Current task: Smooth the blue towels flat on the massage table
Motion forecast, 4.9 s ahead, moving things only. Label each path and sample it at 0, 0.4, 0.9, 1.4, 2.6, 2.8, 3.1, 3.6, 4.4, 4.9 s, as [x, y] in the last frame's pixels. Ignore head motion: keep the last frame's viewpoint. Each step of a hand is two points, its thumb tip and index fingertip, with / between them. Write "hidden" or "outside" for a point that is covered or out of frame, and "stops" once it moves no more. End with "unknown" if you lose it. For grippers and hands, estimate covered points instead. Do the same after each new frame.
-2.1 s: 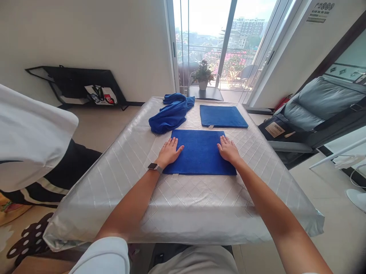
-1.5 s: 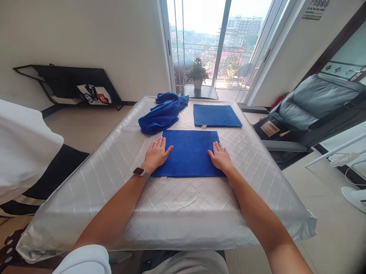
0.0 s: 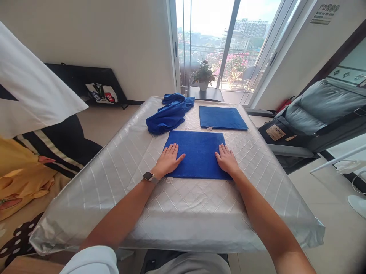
left hand: [184, 155]/[177, 145] [184, 154]/[178, 145] [184, 154]/[178, 145] [184, 154]/[177, 145] [183, 166]/[179, 155] [181, 168]/[176, 155] [181, 170]/[177, 156] unknown

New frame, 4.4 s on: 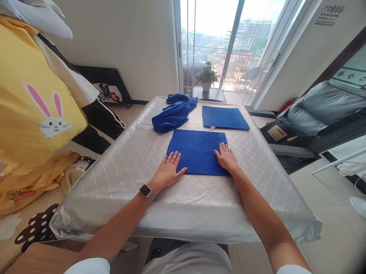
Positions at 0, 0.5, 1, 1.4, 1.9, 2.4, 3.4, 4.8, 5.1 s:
left hand: [186, 167]/[181, 154] [199, 167]/[194, 153] [216, 151]/[211, 143] [185, 144]/[178, 137] [183, 144]/[175, 138] [183, 144]/[175, 138] [191, 144]/[183, 137] [188, 140]/[180, 134] [188, 140]/[180, 134]

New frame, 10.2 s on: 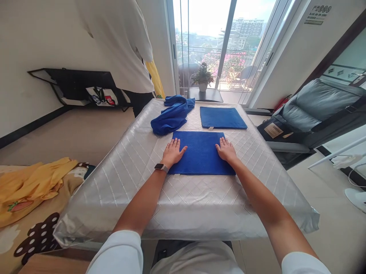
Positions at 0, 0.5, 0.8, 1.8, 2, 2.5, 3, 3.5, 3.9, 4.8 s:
left hand: [186, 147]/[179, 140] [186, 147]/[179, 140] [185, 147]/[176, 139] [187, 153]/[179, 145] [187, 153]/[179, 145] [187, 153]/[178, 145] [218, 162]/[213, 151] [196, 161]/[190, 151] [186, 164]/[179, 152] [220, 174]/[216, 160]
right hand: [217, 145]/[221, 139] [217, 151]/[221, 144] [217, 151]/[221, 145] [217, 151]/[221, 145] [218, 151]/[221, 144] [218, 158]/[223, 150] [218, 159]/[222, 151] [218, 159]/[222, 150] [220, 159]/[223, 150] [221, 170]/[224, 159]

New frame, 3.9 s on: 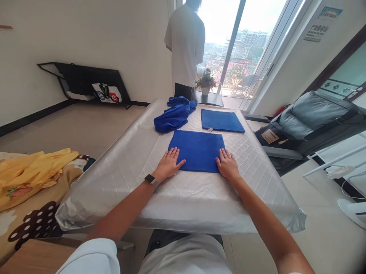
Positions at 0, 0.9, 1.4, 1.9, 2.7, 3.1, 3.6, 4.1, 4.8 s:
left hand: [185, 161]/[179, 150] [216, 171]/[214, 159] [203, 167]/[203, 156] [182, 165]/[177, 154] [182, 165]/[177, 154] [220, 156]/[217, 148] [201, 150]/[195, 142] [184, 143]/[176, 138] [185, 144]/[177, 138]
right hand: [217, 159]/[220, 151] [218, 168]/[221, 159] [218, 168]/[222, 159] [218, 168]/[221, 159] [214, 152]/[218, 146] [215, 152]/[218, 146] [215, 152]/[218, 145] [215, 152]/[219, 145] [213, 145]/[218, 140]

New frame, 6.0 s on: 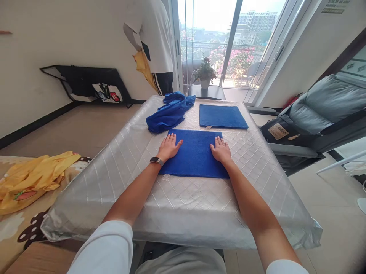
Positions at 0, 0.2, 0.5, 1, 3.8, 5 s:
left hand: [183, 141]/[176, 135] [178, 141]/[172, 135] [179, 141]/[172, 135] [179, 141]/[172, 135] [198, 135]/[201, 129] [216, 138]/[212, 133]

